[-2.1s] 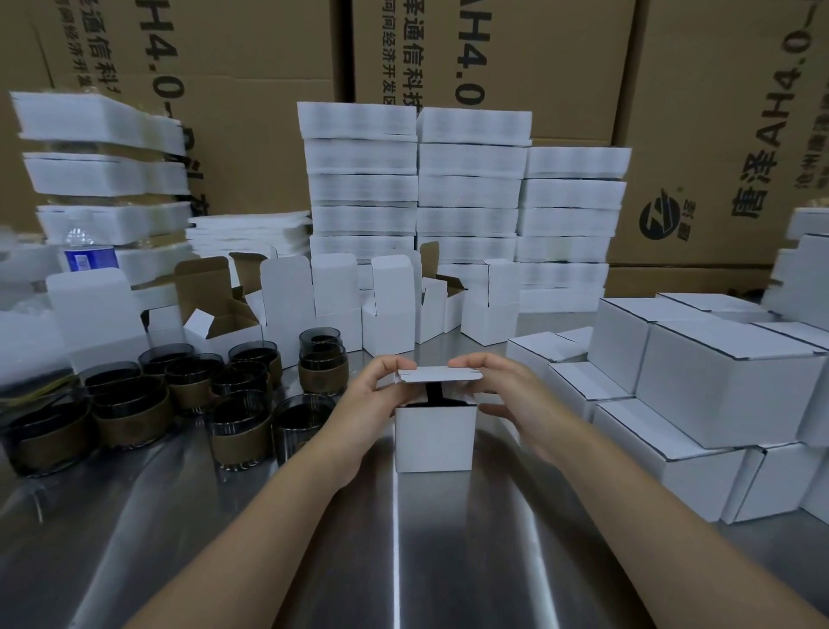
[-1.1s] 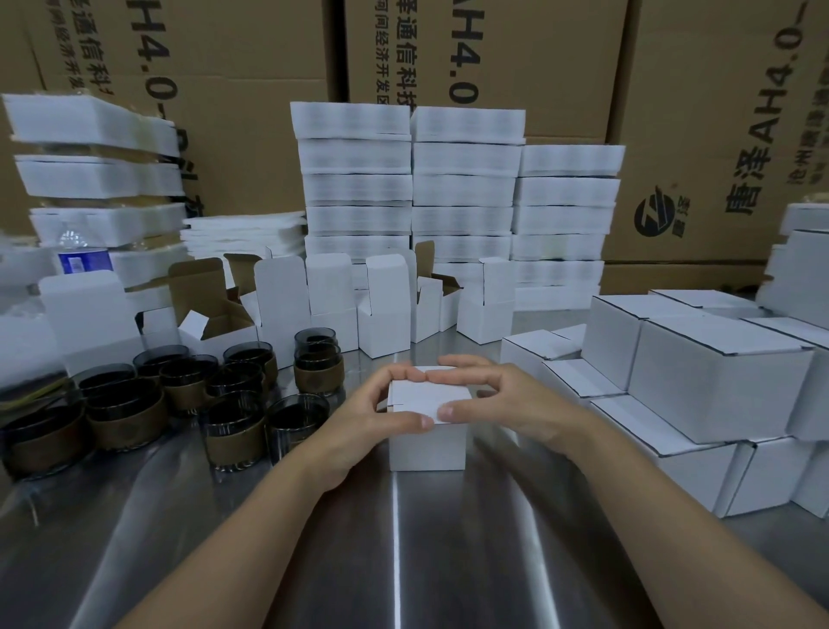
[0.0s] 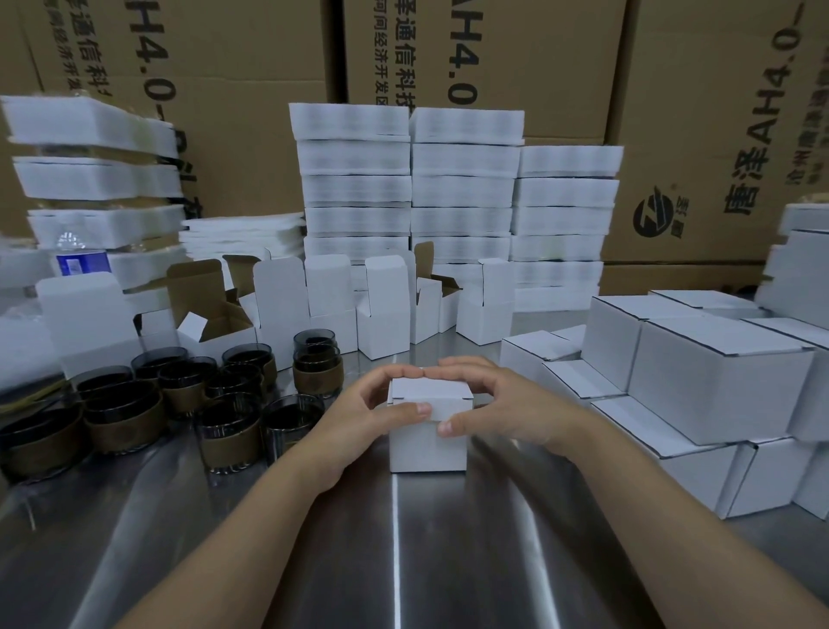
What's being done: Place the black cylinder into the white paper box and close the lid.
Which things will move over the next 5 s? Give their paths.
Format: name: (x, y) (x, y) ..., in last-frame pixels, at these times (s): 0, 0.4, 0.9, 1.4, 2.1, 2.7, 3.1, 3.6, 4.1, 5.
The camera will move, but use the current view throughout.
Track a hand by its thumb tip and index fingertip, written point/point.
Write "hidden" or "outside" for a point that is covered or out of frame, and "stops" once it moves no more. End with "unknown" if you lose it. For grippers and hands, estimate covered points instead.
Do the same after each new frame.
white paper box: (429, 429) (429, 430) (424, 430) (422, 431) (417, 430) (418, 429) (435, 409) (427, 406) (471, 369) (487, 377)
left hand: (430, 411)/(430, 377) (432, 411)/(431, 378) (418, 386)/(428, 365) (379, 375)/(422, 365) (403, 376)/(404, 347) (397, 385)/(395, 345) (417, 386)/(420, 366) (411, 384)/(417, 369) (407, 396)/(406, 370) (418, 420)/(417, 382)
right hand: (434, 431)/(418, 370) (435, 422)/(419, 373) (431, 401)/(418, 373) (425, 407)/(405, 376) (434, 363)/(413, 363) (417, 389)/(390, 385) (454, 367)/(434, 360) (418, 404)/(411, 377) (474, 369)/(459, 341) (449, 285)/(474, 278)

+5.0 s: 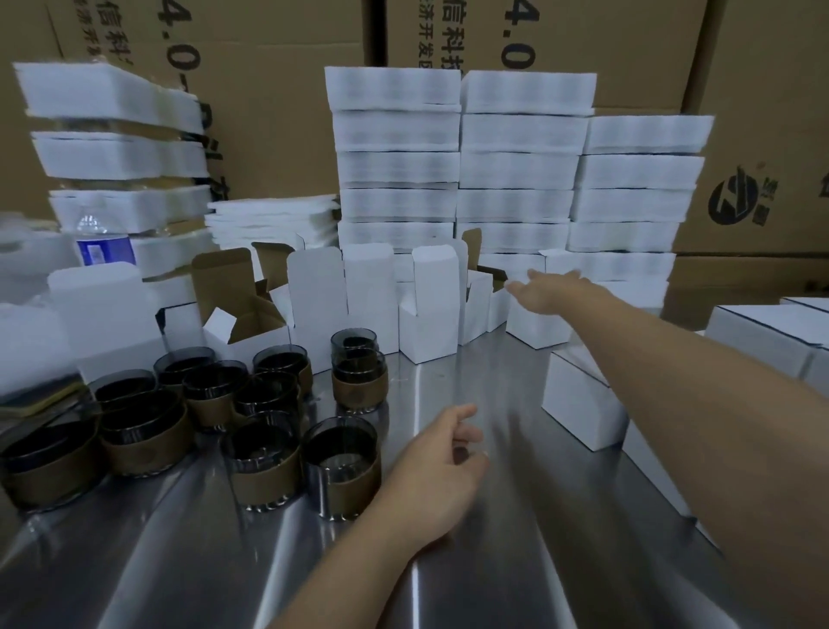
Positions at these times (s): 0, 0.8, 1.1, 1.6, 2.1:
white paper box: (538, 320) (504, 287) (494, 315) (547, 447) (531, 490)
left hand: (481, 448)/(478, 399) (478, 444)/(474, 397) (466, 394)/(418, 338) (501, 423)/(467, 352) (532, 456)/(501, 356)
right hand: (507, 281)/(533, 273) (508, 237)/(524, 223) (524, 257)/(548, 213) (609, 350)/(579, 308) (527, 424)/(525, 360)

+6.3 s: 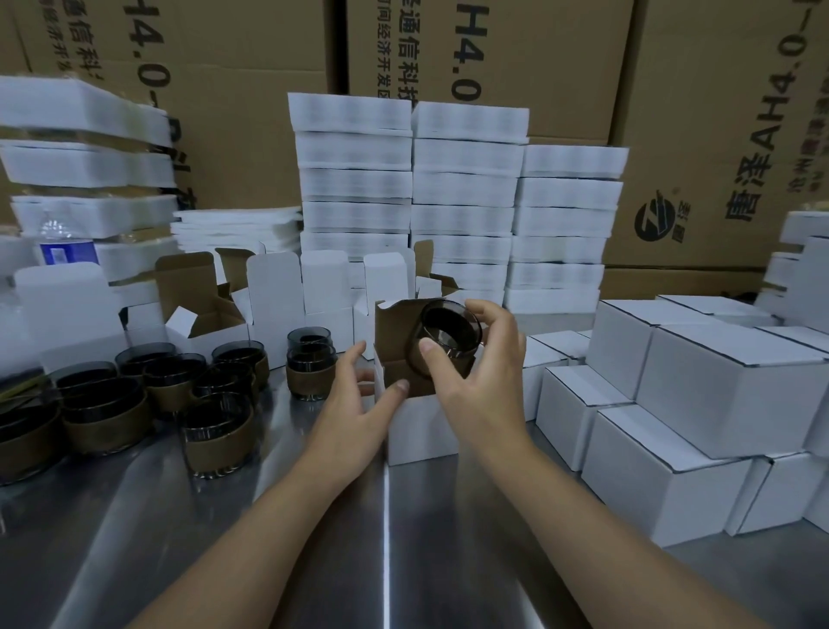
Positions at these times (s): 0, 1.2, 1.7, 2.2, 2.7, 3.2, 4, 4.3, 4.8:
black glass cylinder with brown sleeve: (447, 340) (415, 387) (417, 390) hidden hidden hidden hidden hidden hidden
left hand: (403, 375)/(360, 330) (411, 381)/(373, 334) (388, 367)/(380, 350) (397, 378)/(388, 335) (382, 381)/(405, 371) (388, 389)/(404, 375) (392, 367)/(404, 424) (401, 384)/(403, 403) (400, 387)/(390, 409)
right hand: (425, 340)/(459, 307) (475, 343)/(464, 328) (433, 375)/(421, 374) (431, 376)/(429, 333) (450, 376)/(428, 374) (426, 379)/(428, 384) (420, 370)/(437, 375) stops

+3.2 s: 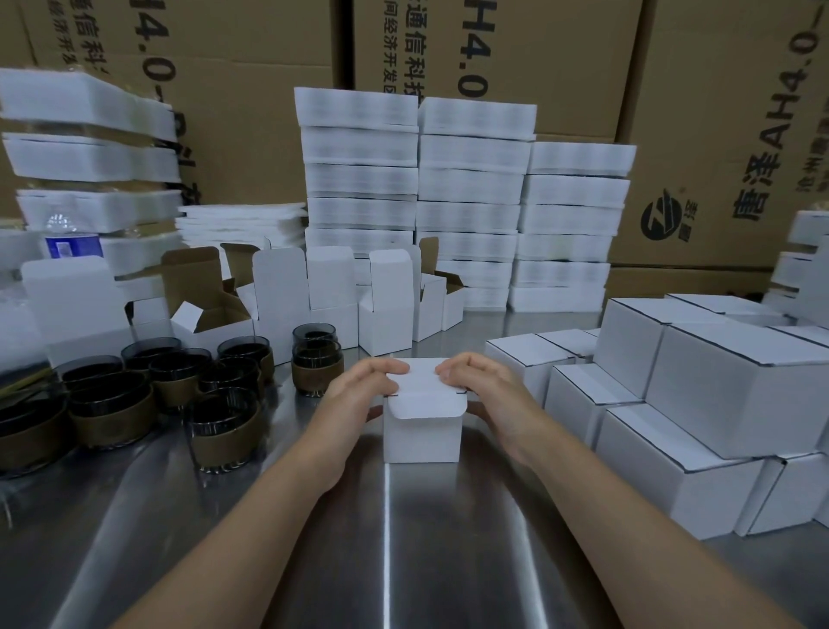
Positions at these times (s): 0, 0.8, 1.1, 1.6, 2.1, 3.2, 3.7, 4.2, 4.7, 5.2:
left hand: (395, 386)/(411, 372) (399, 364)/(411, 421) (408, 381)/(410, 400) (406, 384)/(397, 406) (420, 394)/(405, 342) (432, 409)/(430, 360) (430, 417)/(431, 366) (429, 403)/(431, 364) (417, 368)/(436, 355) (401, 358)/(421, 345)
right hand: (433, 376)/(435, 381) (427, 367)/(444, 372) (430, 364)/(446, 373) (428, 367)/(447, 374) (425, 399)/(445, 371) (441, 416)/(450, 384) (442, 410)/(443, 377) (444, 399)/(445, 375) (442, 388)/(433, 367) (437, 386)/(430, 364)

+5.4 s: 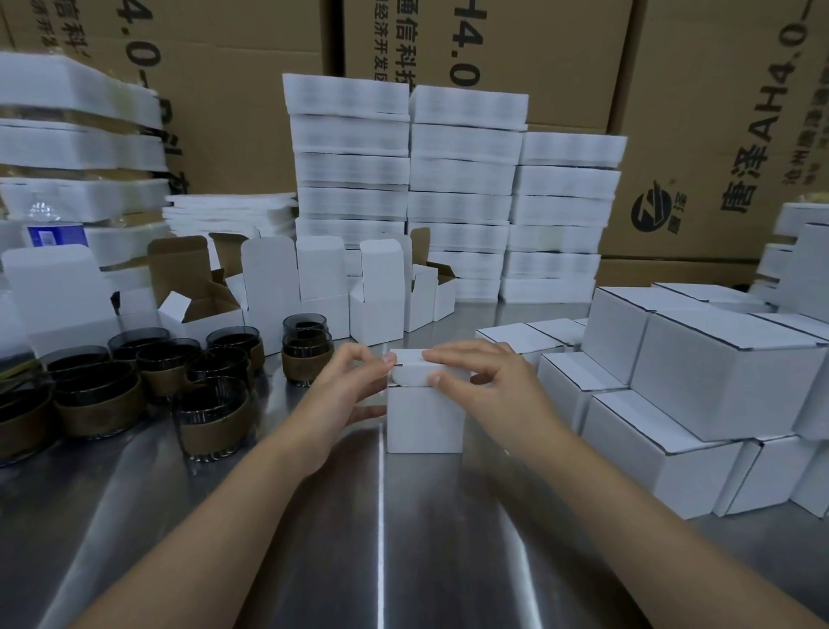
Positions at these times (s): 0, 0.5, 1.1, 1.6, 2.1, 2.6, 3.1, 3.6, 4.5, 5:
white paper box: (425, 410) (423, 410) (420, 412) (420, 413) (419, 413) (419, 412) (419, 410) (429, 389) (453, 356) hidden
left hand: (394, 356)/(383, 365) (400, 368)/(408, 375) (394, 363)/(399, 378) (393, 368)/(387, 390) (404, 360)/(414, 346) (402, 372)/(412, 347) (400, 375)/(410, 353) (406, 383)/(414, 347) (399, 414)/(412, 351) (404, 415)/(421, 398)
right hand: (427, 373)/(419, 354) (429, 371)/(418, 351) (432, 379)/(413, 359) (436, 368)/(415, 362) (444, 384)/(414, 360) (459, 399)/(414, 373) (438, 399)/(412, 373) (459, 376)/(448, 349) (462, 385)/(449, 341) (476, 340)/(475, 344)

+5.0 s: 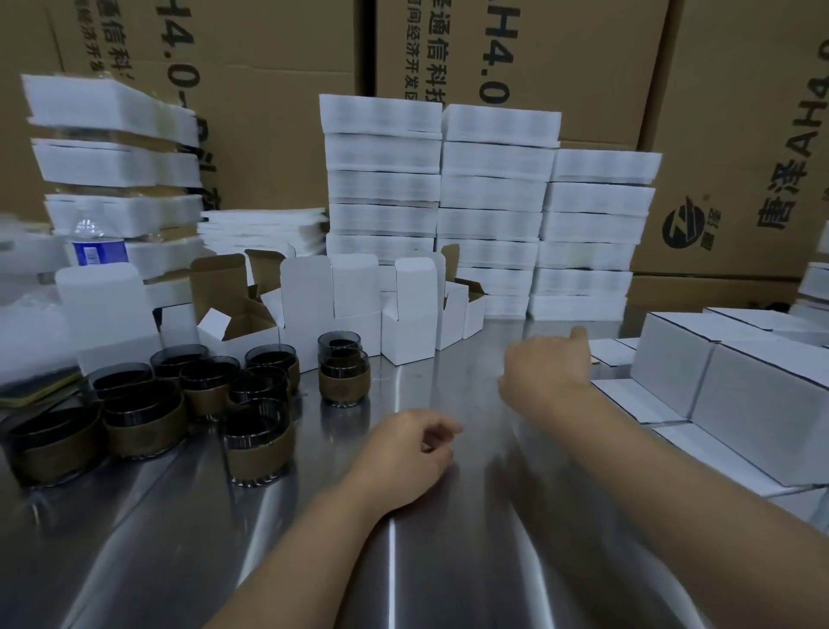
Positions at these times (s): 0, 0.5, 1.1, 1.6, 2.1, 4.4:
white paper box: (451, 315) (451, 315) (460, 310) (463, 357) (455, 389) hidden
black glass cylinder with brown sleeve: (256, 444) (256, 444) (256, 444) (256, 444) (256, 444) (432, 321)
left hand: (445, 441)/(463, 424) (442, 435)/(459, 422) (441, 431)/(456, 415) (452, 430)/(440, 371) (466, 429)/(427, 340) unknown
right hand: (518, 364)/(516, 367) (400, 257)/(424, 235) (440, 239)/(439, 263) (457, 312)/(517, 246) (451, 370)/(477, 281) (429, 355)/(448, 339)

